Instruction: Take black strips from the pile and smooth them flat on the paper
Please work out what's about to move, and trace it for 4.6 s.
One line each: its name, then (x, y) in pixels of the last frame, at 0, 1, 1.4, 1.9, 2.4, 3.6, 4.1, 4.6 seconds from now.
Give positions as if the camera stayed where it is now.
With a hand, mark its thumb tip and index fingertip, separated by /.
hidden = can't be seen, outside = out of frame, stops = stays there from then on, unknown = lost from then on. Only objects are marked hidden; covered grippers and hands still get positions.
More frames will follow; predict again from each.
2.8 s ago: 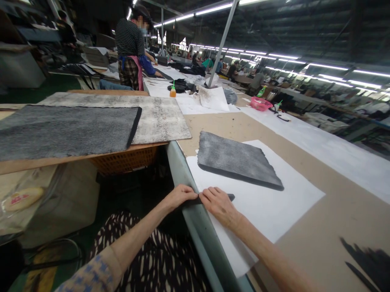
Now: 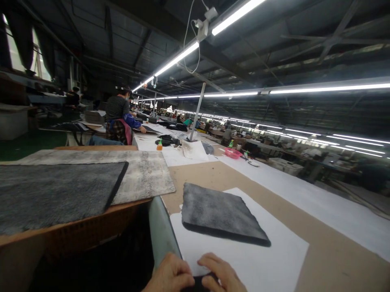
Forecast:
black fabric strip: (197, 283) outside hidden hidden hidden hidden hidden hidden
black fabric strip: hidden hidden hidden hidden (224, 234) (218, 228) (259, 240) (315, 256)
right hand: (208, 279)/(202, 268) outside unknown

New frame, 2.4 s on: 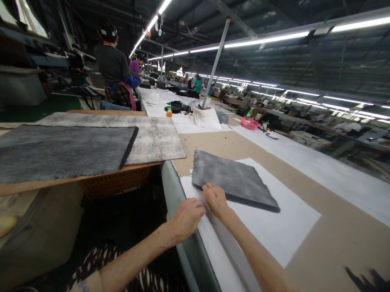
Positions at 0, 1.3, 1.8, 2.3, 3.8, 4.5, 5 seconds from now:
black fabric strip: (235, 200) (229, 194) (274, 209) (344, 233) (252, 238) (249, 233) (249, 233)
left hand: (202, 214)/(205, 217) (195, 201)/(203, 194) (207, 202)/(218, 198) (201, 198)/(208, 192) (196, 209)/(198, 214) (191, 217)/(193, 219) (191, 220)/(195, 219)
right hand: (207, 191)/(205, 194) (236, 183)/(233, 184) unknown

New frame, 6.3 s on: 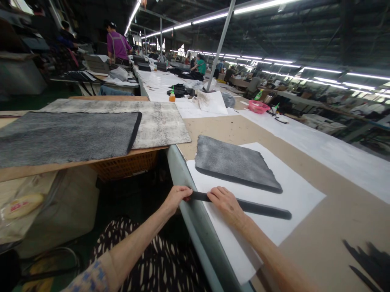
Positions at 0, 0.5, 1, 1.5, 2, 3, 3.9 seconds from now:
black fabric strip: (240, 204) (229, 203) (203, 202) (197, 202) (200, 202) (191, 206) (185, 207)
left hand: (193, 191)/(192, 197) (185, 193)/(184, 198) (172, 199)/(170, 204) (194, 197)/(191, 205) (196, 199)/(194, 204) (199, 201)/(195, 205) (183, 205)/(181, 210)
right hand: (211, 199)/(208, 199) (220, 202)/(214, 200) (205, 202)/(202, 201) (202, 202)/(200, 203) (233, 203)/(226, 201) (207, 203)/(205, 203) (215, 205)/(212, 204)

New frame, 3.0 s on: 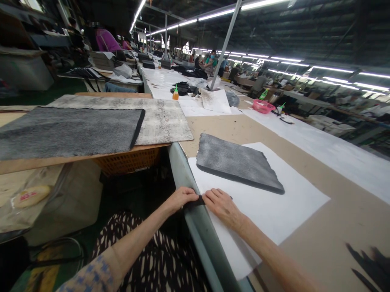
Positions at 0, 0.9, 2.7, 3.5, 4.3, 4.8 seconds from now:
black fabric strip: (191, 203) (185, 203) (215, 213) hidden hidden hidden
left hand: (200, 197)/(196, 202) (184, 201)/(181, 206) unknown
right hand: (208, 200)/(205, 200) (216, 202)/(212, 201) (235, 219)/(235, 223) unknown

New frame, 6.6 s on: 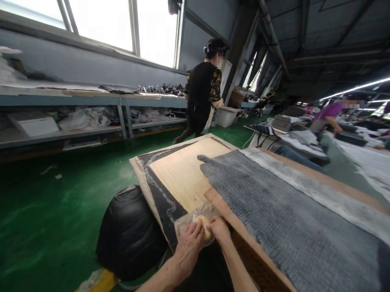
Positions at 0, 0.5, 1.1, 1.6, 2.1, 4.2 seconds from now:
left hand: (201, 238)/(205, 229) (202, 241)/(206, 232) (201, 236)/(205, 227) (205, 223)/(207, 226) (203, 220)/(205, 222) (198, 246)/(202, 237)

